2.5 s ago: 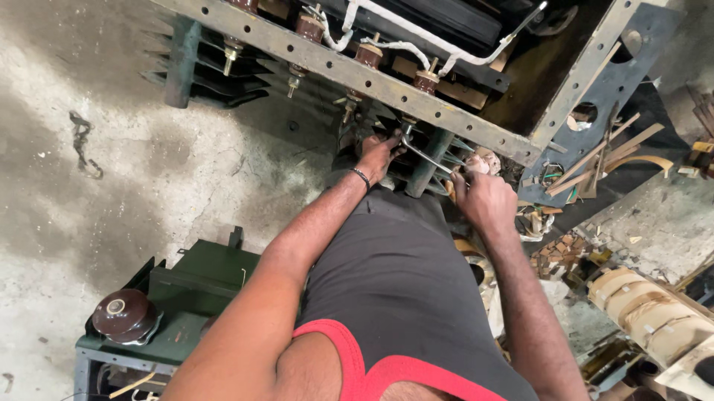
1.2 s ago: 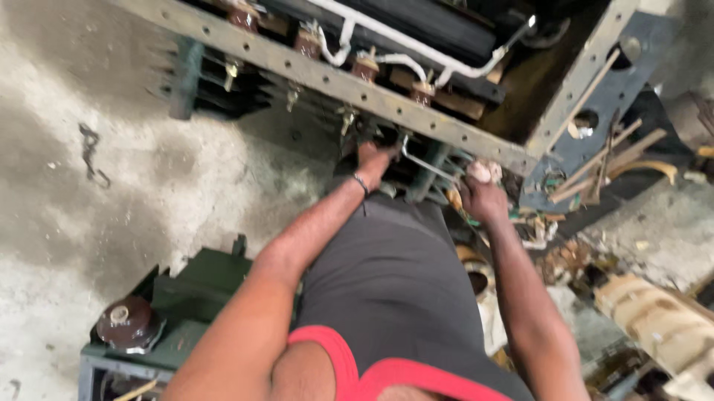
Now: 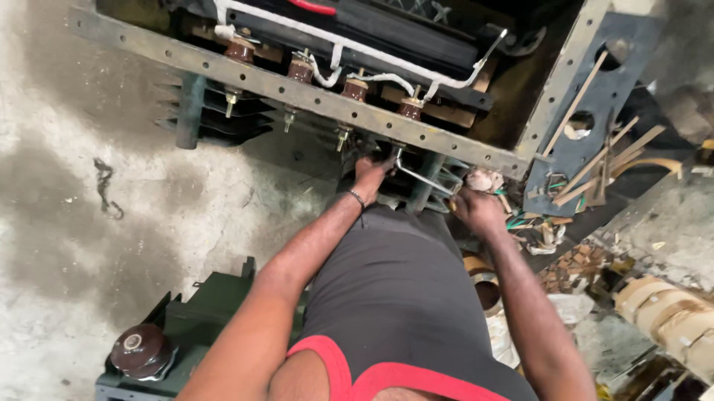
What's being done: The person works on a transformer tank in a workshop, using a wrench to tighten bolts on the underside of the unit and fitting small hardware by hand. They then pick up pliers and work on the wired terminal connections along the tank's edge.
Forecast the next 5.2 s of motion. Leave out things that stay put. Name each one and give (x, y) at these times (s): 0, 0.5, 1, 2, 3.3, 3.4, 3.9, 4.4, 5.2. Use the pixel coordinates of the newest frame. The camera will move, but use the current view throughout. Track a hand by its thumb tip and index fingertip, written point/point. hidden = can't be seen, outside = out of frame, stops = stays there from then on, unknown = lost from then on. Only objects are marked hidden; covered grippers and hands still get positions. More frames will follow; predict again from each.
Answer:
silver offset ring wrench: (428, 183) (422, 185) (427, 178) (420, 171) (429, 170) (428, 170) (430, 166) (421, 171) (430, 166)
left hand: (398, 153)/(397, 154) (395, 151)/(397, 156) (397, 146)/(399, 147) (398, 144)/(396, 145) (400, 136)/(401, 138) (401, 136)/(400, 141) (405, 139)/(399, 139) stops
right hand: (454, 196)/(459, 195) (434, 203)/(451, 207) (448, 191)/(463, 196) (434, 183)/(455, 192) (445, 183)/(468, 187) (447, 182)/(467, 188) (452, 178)/(463, 183) (433, 184)/(447, 192) (453, 175)/(461, 177)

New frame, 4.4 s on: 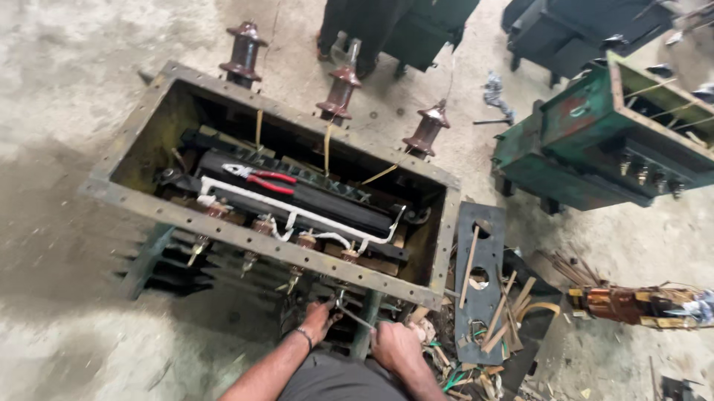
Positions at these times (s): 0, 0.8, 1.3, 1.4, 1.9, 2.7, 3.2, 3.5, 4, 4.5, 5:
silver offset ring wrench: (359, 320) (366, 316) (360, 321) (359, 319) (365, 317) (362, 336) stops
left hand: (340, 291)/(341, 293) (344, 290)/(339, 289) (340, 290)/(339, 291) (340, 289)/(340, 289) (341, 290)/(336, 294) (335, 302)/(337, 311) (337, 305)/(337, 304) (338, 304)/(337, 305) (338, 304)/(334, 304) (336, 305)/(338, 312) (337, 306)/(331, 315)
right hand: (371, 330)/(383, 338) (386, 323)/(393, 325) (371, 333)/(383, 338) (371, 327)/(382, 331) (385, 329)/(396, 337) (378, 349)/(387, 350) (373, 341)/(387, 347) (384, 343)/(396, 345) (384, 340)/(388, 338) (380, 351)/(390, 353) (386, 347)/(398, 349)

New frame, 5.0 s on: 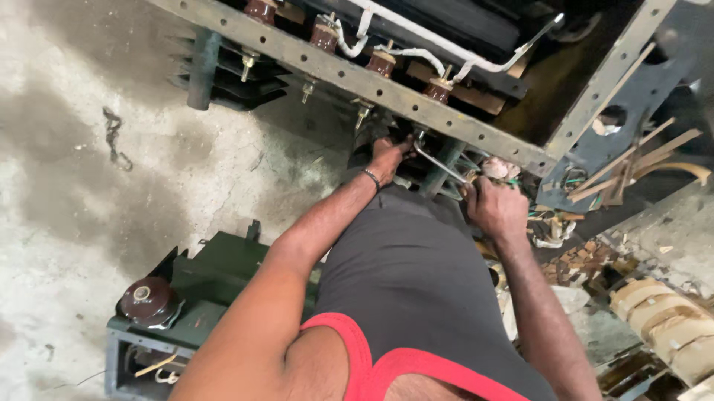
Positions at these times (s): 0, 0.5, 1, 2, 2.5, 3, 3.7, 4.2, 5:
silver offset ring wrench: (444, 168) (444, 163) (440, 166) (443, 168) (445, 164) (449, 161) (442, 168) (449, 167) (410, 164)
left hand: (418, 133)/(410, 142) (419, 133)/(417, 131) (417, 133)/(418, 138) (418, 128)/(420, 133) (421, 129)/(419, 133) (424, 130)/(417, 136) (421, 129)/(421, 129) (422, 130)/(420, 137) (381, 123)/(385, 128)
right hand: (467, 189)/(481, 192) (469, 182)/(472, 180) (455, 183)/(471, 191) (465, 190)/(471, 191) (469, 180)/(485, 181) (474, 171)/(481, 172) (456, 185)/(472, 191) (474, 184)/(482, 185) (432, 184)/(441, 186)

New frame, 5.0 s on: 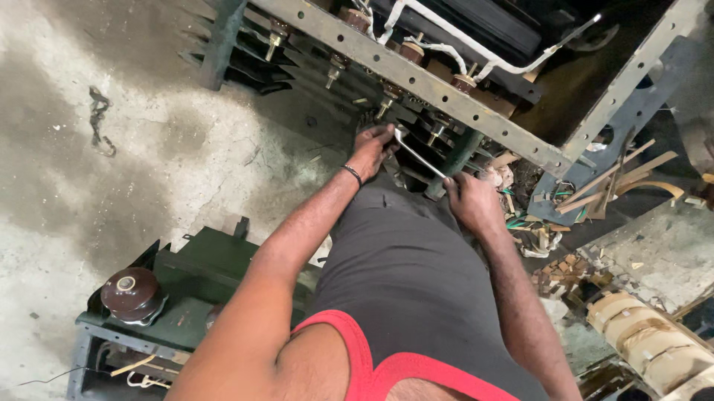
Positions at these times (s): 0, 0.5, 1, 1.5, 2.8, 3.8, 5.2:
silver offset ring wrench: (424, 160) (402, 156) (392, 148) (391, 159) (399, 134) (402, 145) (364, 112)
left hand: (396, 119)/(399, 125) (373, 123)/(378, 121) (364, 121)/(359, 119) (356, 138)/(356, 131) (377, 103)/(371, 106) (375, 102)/(375, 104) (342, 82)/(341, 79)
right hand: (447, 181)/(454, 183) (423, 171)/(431, 177) (413, 170)/(419, 172) (417, 173)/(430, 181) (419, 150)/(433, 159) (420, 158)/(431, 162) (379, 124)/(394, 135)

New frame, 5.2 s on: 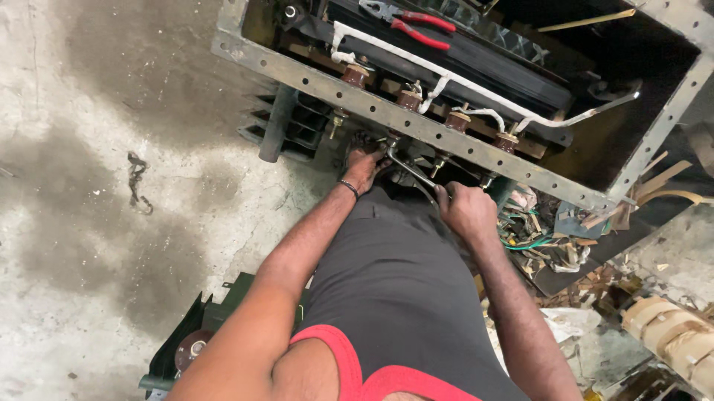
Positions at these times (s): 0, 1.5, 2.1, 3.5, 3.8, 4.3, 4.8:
silver offset ring wrench: (415, 173) (341, 142) (362, 152) (539, 231) (532, 217) (529, 211) (531, 218)
left hand: (388, 144)/(387, 141) (340, 116)/(342, 111) (342, 114)/(343, 115) (307, 218)/(304, 221) (288, 254)/(285, 258) (294, 238)/(290, 236) (298, 208)/(295, 205)
right hand: (436, 187)/(448, 194) (364, 156)/(374, 155) (398, 167)/(407, 166) (505, 228)/(509, 227) (495, 216)/(506, 214) (494, 215)/(511, 212) (486, 222)/(491, 218)

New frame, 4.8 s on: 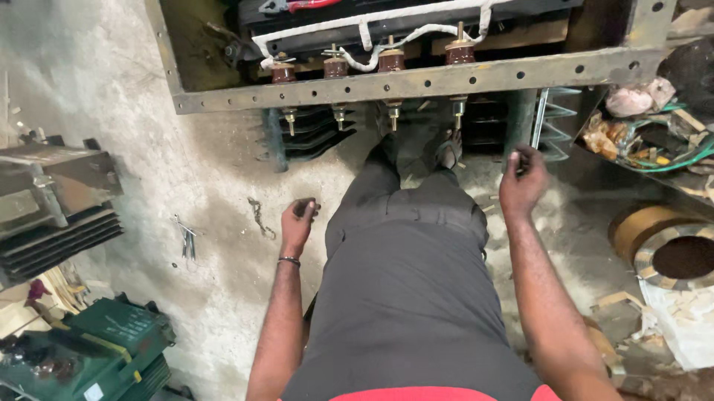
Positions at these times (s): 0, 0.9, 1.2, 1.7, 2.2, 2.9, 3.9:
left hand: (313, 202)/(314, 201) (314, 94)/(307, 80) (319, 107)/(306, 88) (325, 105)/(310, 83) (324, 102)/(308, 83) (324, 105)/(307, 86) (317, 104)/(305, 89)
right hand: (512, 149)/(518, 141) (426, 80)/(424, 79) (424, 71)/(419, 69) (421, 65)/(416, 63) (413, 65)/(408, 63) (415, 69)/(410, 68) (432, 106)/(423, 97)

